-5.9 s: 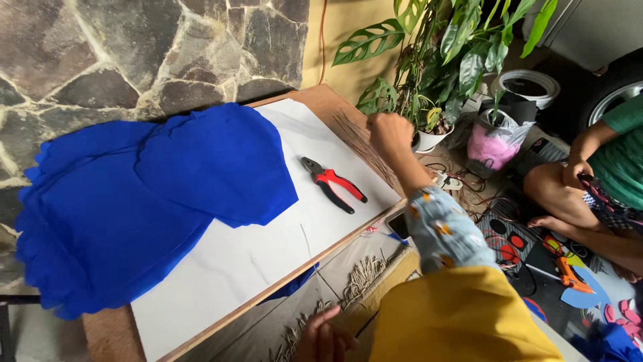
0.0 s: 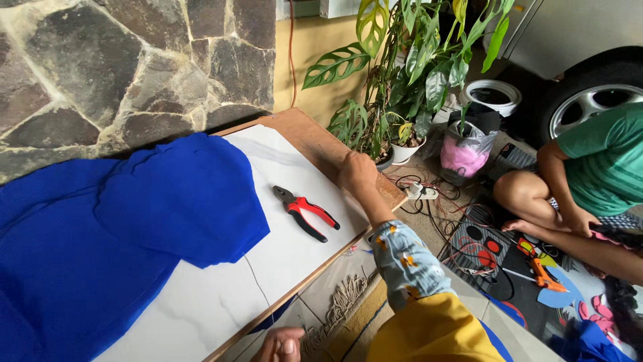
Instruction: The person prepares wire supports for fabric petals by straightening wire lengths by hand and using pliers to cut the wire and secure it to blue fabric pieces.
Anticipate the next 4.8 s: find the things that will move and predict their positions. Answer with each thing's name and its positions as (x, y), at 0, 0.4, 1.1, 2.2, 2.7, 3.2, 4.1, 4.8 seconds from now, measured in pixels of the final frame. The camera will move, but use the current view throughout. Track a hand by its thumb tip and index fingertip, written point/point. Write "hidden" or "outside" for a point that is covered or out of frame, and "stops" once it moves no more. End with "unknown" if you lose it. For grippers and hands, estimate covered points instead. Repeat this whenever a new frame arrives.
bundle of short wires: (330, 161) (329, 159) (348, 161) (446, 275) (452, 309) (363, 347) outside outside
long thin wire strands: hidden (268, 285) (253, 286) (132, 267) (228, 252) (281, 300) (268, 302) (269, 294)
right hand: (348, 166)/(348, 171) (348, 166)/(347, 164) (360, 165)/(359, 161) (462, 315)/(455, 319) (467, 351)/(461, 360) outside outside/(311, 361) outside/(317, 346)

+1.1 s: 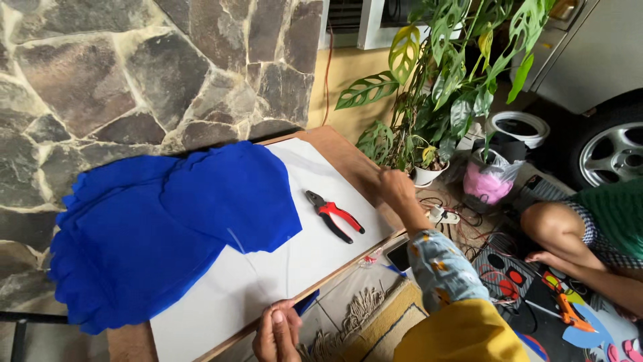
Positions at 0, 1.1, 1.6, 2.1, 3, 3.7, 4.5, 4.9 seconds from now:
bundle of short wires: (374, 175) (463, 286) (467, 317) (382, 330) (274, 360) (328, 349) (348, 326) (346, 324)
long thin wire strands: (286, 271) (206, 232) (271, 236) (316, 274) (302, 280) stops
left hand: (277, 313)/(295, 305) (231, 268)/(251, 261) (303, 280)/(306, 279) outside/(383, 339) (276, 356)/outside outside outside outside/(353, 360)
right hand: (384, 179)/(384, 176) (477, 325)/(470, 330) (480, 358)/outside outside (372, 352)/(330, 348) (378, 355)/(337, 336) (354, 348)/(354, 344) (358, 341)/(358, 350)

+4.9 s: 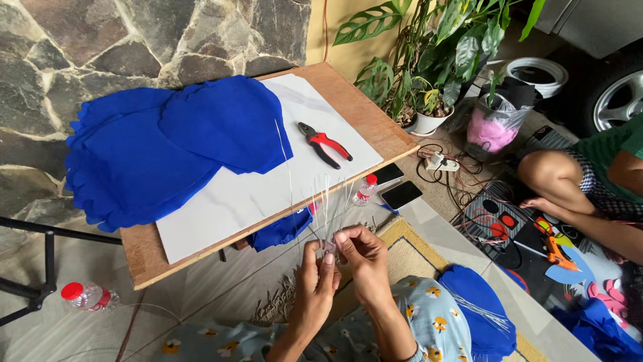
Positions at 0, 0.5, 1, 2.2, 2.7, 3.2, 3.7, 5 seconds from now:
bundle of short wires: (328, 223) (325, 222) (321, 222) (312, 219) stops
left hand: (331, 255)/(333, 254) (333, 255)/(335, 258) (327, 252)/(329, 261) (319, 248)/(322, 252) (325, 249)/(327, 246) (322, 248)/(323, 247) (319, 247)/(324, 247) (313, 247)/(316, 243)
right hand: (338, 236)/(337, 243) (340, 234)/(339, 244) (340, 232)/(339, 232) (330, 230)/(328, 218) (324, 225)/(323, 224) (328, 223)/(333, 226) (322, 224)/(324, 227) (320, 225)/(322, 232)

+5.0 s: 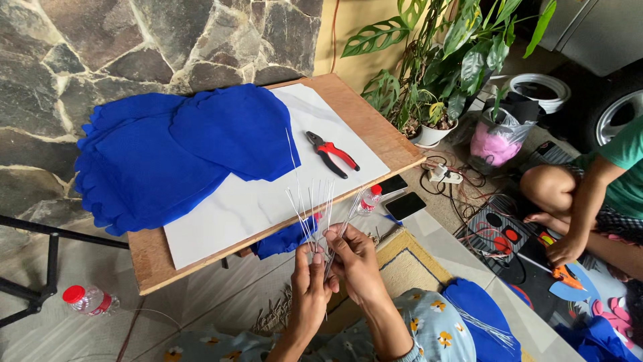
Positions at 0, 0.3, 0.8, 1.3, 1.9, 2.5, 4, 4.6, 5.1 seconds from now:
bundle of short wires: (321, 227) (323, 227) (328, 226) (331, 226) (331, 228) (332, 225) (357, 228) (368, 222) (353, 110)
left hand: (318, 255)/(321, 252) (317, 255)/(320, 252) (322, 256)/(326, 256) (323, 257)/(330, 256) (322, 258)/(331, 257) (323, 257)/(331, 259) (336, 261)/(346, 259) (353, 267)/(363, 270) (301, 245)/(300, 258)
right hand: (326, 233)/(328, 241) (327, 234)/(327, 239) (327, 234)/(324, 235) (330, 234)/(330, 239) (329, 236)/(330, 243) (331, 232)/(331, 235) (331, 251)/(332, 253) (365, 230)/(362, 242) (359, 124)/(364, 118)

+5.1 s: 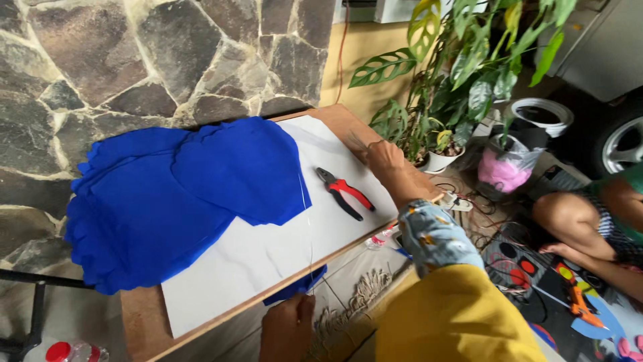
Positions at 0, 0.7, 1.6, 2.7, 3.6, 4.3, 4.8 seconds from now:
bundle of short wires: (366, 148) (376, 167) stops
long thin wire strands: (308, 229) (309, 225) (267, 270) (318, 251) (347, 267) (352, 270) (337, 268)
left hand: (311, 297)/(310, 311) (312, 290)/(327, 282) (281, 311)/(294, 290) (324, 291)/(330, 275) (346, 309)/(356, 292) (351, 315)/(363, 301) (336, 310)/(342, 303)
right hand: (369, 157)/(375, 152) (442, 299)/(435, 289) outside (348, 280)/(342, 271) (346, 241)/(344, 238) (348, 240)/(347, 236) (336, 235)/(335, 236)

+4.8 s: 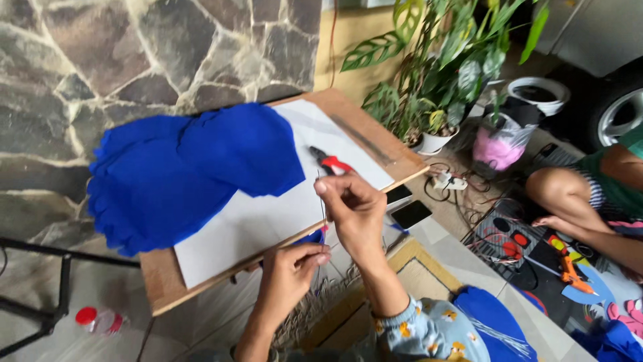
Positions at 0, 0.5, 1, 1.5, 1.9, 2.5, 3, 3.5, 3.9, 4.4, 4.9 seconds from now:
red and black pliers: (331, 164) (331, 164) (331, 164) (331, 164) (331, 164) (336, 178) (347, 300) (344, 292) stops
long thin wire strands: (323, 216) (240, 202) (238, 256) (322, 272) (326, 285) (311, 270) (320, 270) (323, 281) stops
left hand: (325, 255)/(330, 250) (269, 235)/(274, 236) (294, 249)/(291, 246) (316, 281)/(323, 270) (321, 289)/(325, 295) (314, 274)/(316, 272) (316, 280)/(321, 274) (318, 285)/(324, 276) stops
right hand: (319, 184)/(319, 185) (298, 257)/(286, 246) (327, 251)/(326, 253) (333, 276)/(324, 278) (337, 276)/(331, 280) (343, 189)/(349, 197) (343, 315)/(344, 323) (340, 309)/(340, 312) (339, 308)/(340, 310) (341, 308)/(342, 311) (343, 304)/(348, 311)

